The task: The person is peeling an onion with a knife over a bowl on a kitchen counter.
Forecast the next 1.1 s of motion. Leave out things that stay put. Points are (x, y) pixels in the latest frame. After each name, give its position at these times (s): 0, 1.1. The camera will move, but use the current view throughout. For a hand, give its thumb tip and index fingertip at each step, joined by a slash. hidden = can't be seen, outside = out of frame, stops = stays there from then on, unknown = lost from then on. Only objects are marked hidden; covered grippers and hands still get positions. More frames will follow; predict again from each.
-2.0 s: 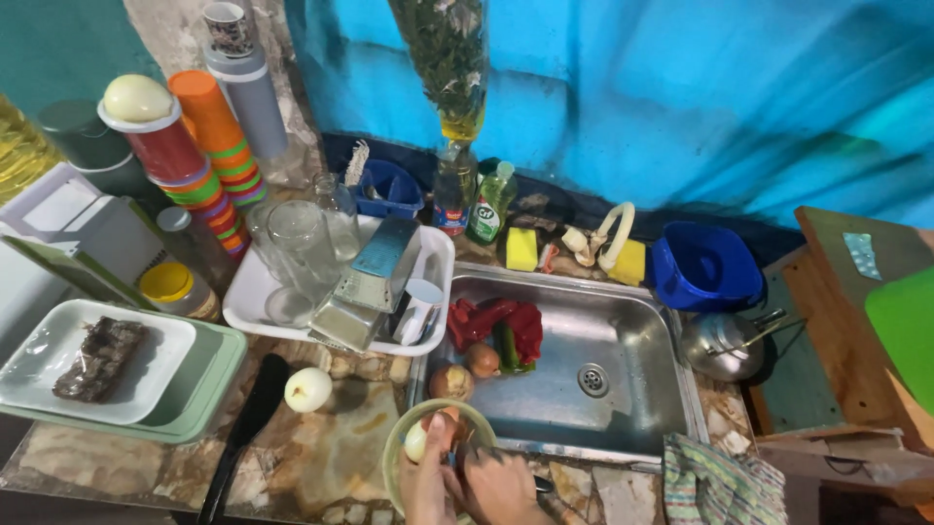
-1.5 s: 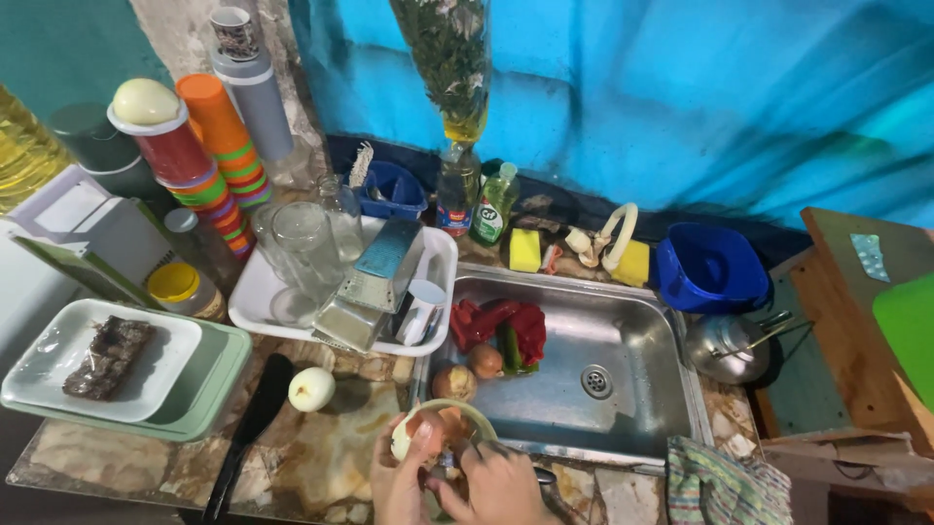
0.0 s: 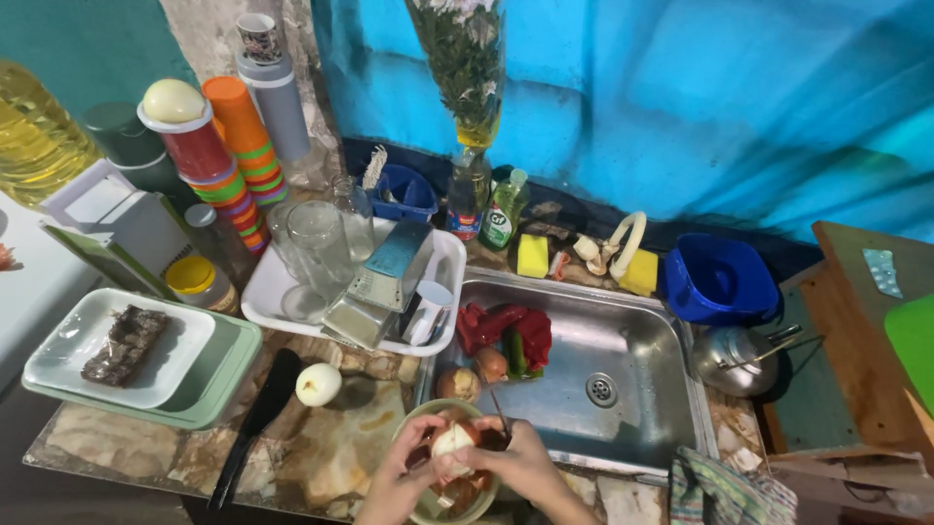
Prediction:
left hand: (451, 467)/(441, 424) (415, 452)/(425, 407)
right hand: (463, 454)/(462, 436) (506, 442)/(484, 432)

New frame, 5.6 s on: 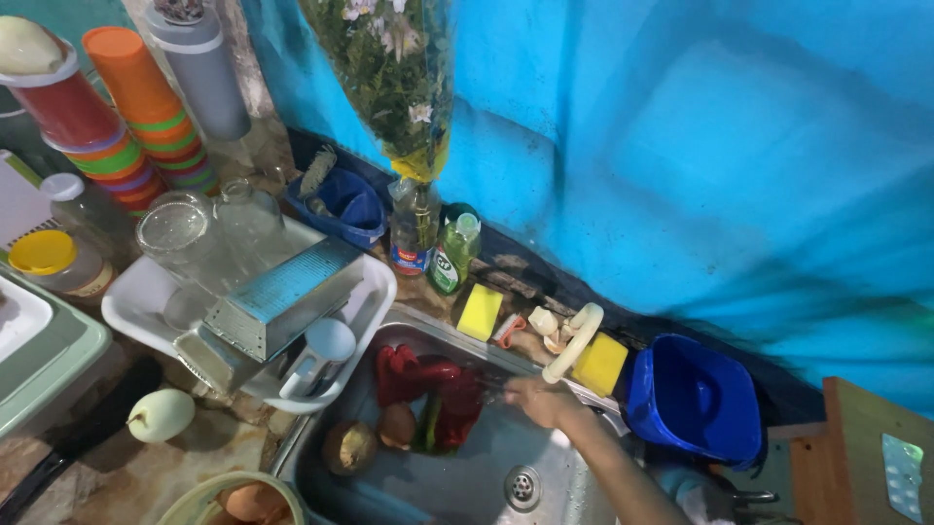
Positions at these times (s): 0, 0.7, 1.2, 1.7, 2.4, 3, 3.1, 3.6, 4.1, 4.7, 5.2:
large brown onion: (397, 426) (397, 426) (405, 440) (387, 472) outside outside outside outside outside outside outside
black-handled kitchen knife: (504, 394) (472, 435) (452, 460) (411, 446) outside outside outside outside outside outside outside
right hand: (509, 395)/(513, 391) (522, 356)/(529, 338) (396, 452)/(407, 438) (381, 487)/(405, 445) outside/(476, 517) outside outside outside outside outside outside

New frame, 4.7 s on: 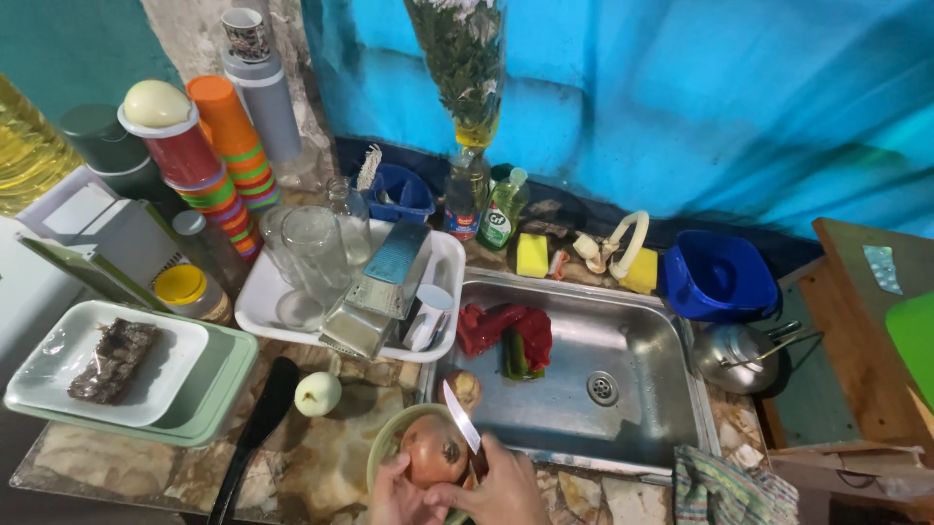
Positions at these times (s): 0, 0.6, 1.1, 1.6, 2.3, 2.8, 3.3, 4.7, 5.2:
large brown onion: (436, 454) (431, 462) (435, 463) (432, 462) (441, 486) (444, 471) (453, 467) (447, 451) (443, 456)
black-handled kitchen knife: (470, 432) (454, 441) (463, 440) (453, 443) (464, 468) (471, 462) (475, 460) (471, 445) (466, 461)
left hand: (402, 445)/(435, 427) (401, 446)/(432, 439) (405, 449)/(430, 437) (406, 452)/(440, 447) outside/(465, 446) (465, 518)/(457, 437) (466, 517)/(475, 434) (478, 483)/(449, 414) (463, 499)/(450, 405)
right hand: (426, 496)/(468, 449) (415, 500)/(454, 444) (419, 501)/(465, 432) (417, 501)/(447, 454) outside/(471, 477) (444, 524)/(494, 473) (461, 519)/(497, 468) (444, 481)/(491, 464) (450, 482)/(494, 479)

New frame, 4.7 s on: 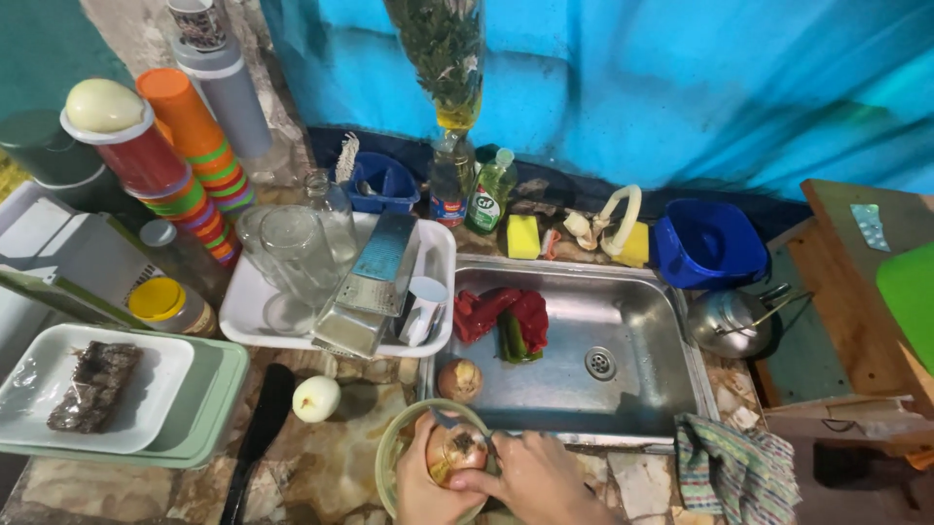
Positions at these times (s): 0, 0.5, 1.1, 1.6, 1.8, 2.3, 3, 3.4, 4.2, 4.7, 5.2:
large brown onion: (455, 454) (453, 461) (453, 461) (446, 458) (443, 449) (424, 455) (374, 455) (404, 468) (429, 480) (382, 464) (415, 477)
black-handled kitchen knife: (479, 443) (475, 459) (475, 458) (458, 458) (459, 453) (464, 453) (468, 434) (476, 449) (487, 371) (460, 432) (457, 406)
left hand: (488, 481)/(453, 414) (475, 500)/(454, 405) (481, 492)/(456, 432) (479, 481)/(447, 415) (476, 473)/(439, 413) (456, 447)/(417, 409) (405, 468)/(362, 427) (430, 485)/(398, 435) (447, 510)/(410, 441) (401, 490)/(366, 433) (414, 514)/(412, 436)
right hand: (454, 484)/(500, 460) (461, 484)/(504, 474) (457, 483)/(495, 480) (463, 477)/(480, 468) (465, 473)/(484, 454) (485, 466)/(499, 445) (466, 459)/(484, 434) (455, 469)/(474, 434) (467, 393)/(476, 399) (478, 450)/(475, 435) (444, 444)/(436, 415)

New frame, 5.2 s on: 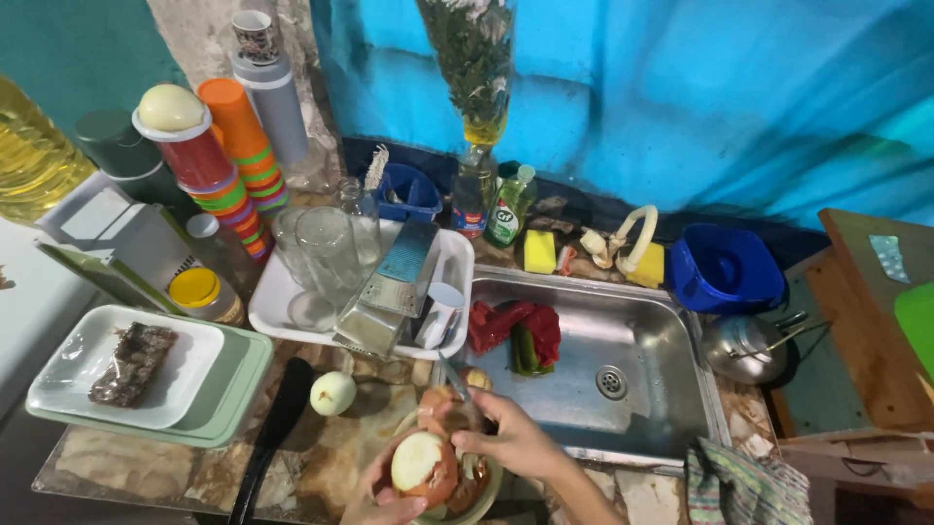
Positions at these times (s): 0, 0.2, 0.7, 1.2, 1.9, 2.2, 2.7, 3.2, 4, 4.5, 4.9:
large brown onion: (423, 468) (425, 465) (399, 429) (402, 447) (429, 461) (434, 464) (442, 472) (443, 469) (391, 437) (372, 451) (415, 451)
black-handled kitchen knife: (468, 400) (472, 402) (500, 398) (469, 442) (450, 430) (457, 434) (458, 438) (452, 454) (513, 484) (496, 454) (482, 442)
left hand: (421, 503)/(423, 429) (418, 496)/(426, 431) (420, 439)/(393, 414) (399, 463)/(388, 426) (413, 487)/(430, 436) (421, 483)/(440, 437) (410, 459)/(441, 442) (416, 438)/(449, 433) (360, 424)/(402, 420) (335, 434)/(378, 430) (379, 429)/(408, 415)
right hand: (454, 434)/(447, 408) (462, 431)/(456, 424) (489, 429)/(488, 415) (479, 467)/(484, 444) (438, 492)/(460, 438) (444, 499)/(483, 461) (450, 495)/(482, 454) (452, 482)/(471, 459) (465, 514)/(479, 494) (463, 460)/(484, 451) (464, 450)/(482, 429)

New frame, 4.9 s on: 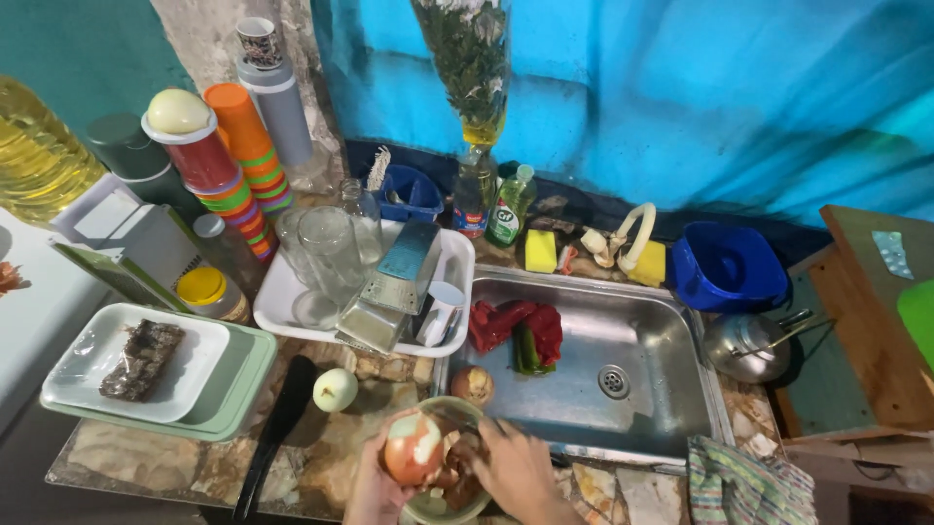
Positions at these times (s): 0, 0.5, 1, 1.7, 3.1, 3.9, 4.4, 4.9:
large brown onion: (413, 449) (451, 449) (458, 438) (460, 433) (454, 448) (444, 436) (458, 458) (450, 461)
black-handled kitchen knife: (479, 440) (463, 413) (470, 425) (472, 429) (465, 433) (478, 442) (477, 437) (461, 433)
left hand: (378, 427)/(407, 414) (417, 420)/(441, 408) (430, 419)/(450, 406) (431, 414)/(452, 403) (437, 419)/(447, 413) (446, 422)/(436, 402) (456, 451)/(449, 408) (478, 494)/(450, 428)
right hand: (461, 448)/(480, 427) (445, 471)/(472, 421) (451, 485)/(486, 433) (454, 452)/(487, 446) (464, 446)/(471, 444) (480, 459)/(481, 455) (485, 448)/(495, 462) (457, 464)/(462, 448)

